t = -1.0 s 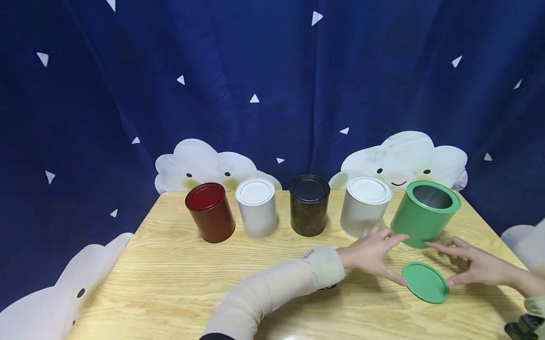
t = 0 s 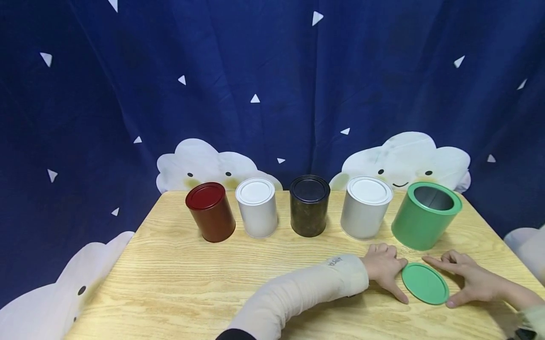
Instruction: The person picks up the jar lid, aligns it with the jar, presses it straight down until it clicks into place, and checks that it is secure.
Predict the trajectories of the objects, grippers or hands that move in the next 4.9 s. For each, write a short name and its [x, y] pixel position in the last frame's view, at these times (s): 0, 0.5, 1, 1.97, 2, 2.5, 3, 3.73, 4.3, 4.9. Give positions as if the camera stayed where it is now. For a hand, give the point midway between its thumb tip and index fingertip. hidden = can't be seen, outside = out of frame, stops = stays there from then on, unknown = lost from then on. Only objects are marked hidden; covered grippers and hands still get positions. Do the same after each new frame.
green round lid: [425, 283] [424, 282] [425, 280] [433, 264] [433, 264] [433, 254] [436, 240] [444, 219] [449, 203] [445, 196]
left hand: [410, 283] [409, 283] [412, 278] [419, 257] [419, 256] [419, 246] [420, 234] [427, 215] [433, 199] [431, 193]
right hand: [436, 280] [434, 282] [435, 280] [444, 263] [444, 262] [445, 253] [447, 241] [455, 219] [458, 201] [455, 197]

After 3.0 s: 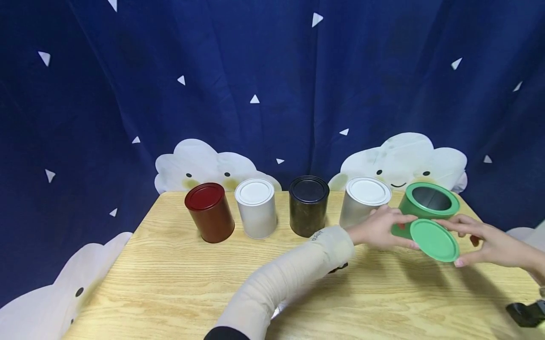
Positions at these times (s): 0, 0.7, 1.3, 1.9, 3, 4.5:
green round lid: [434, 240] [442, 219] [447, 203] [443, 196] [432, 197] [431, 198]
left hand: [419, 233] [425, 215] [431, 199] [430, 193] [420, 193] [425, 195]
right hand: [445, 241] [453, 219] [455, 201] [452, 197] [444, 196] [437, 193]

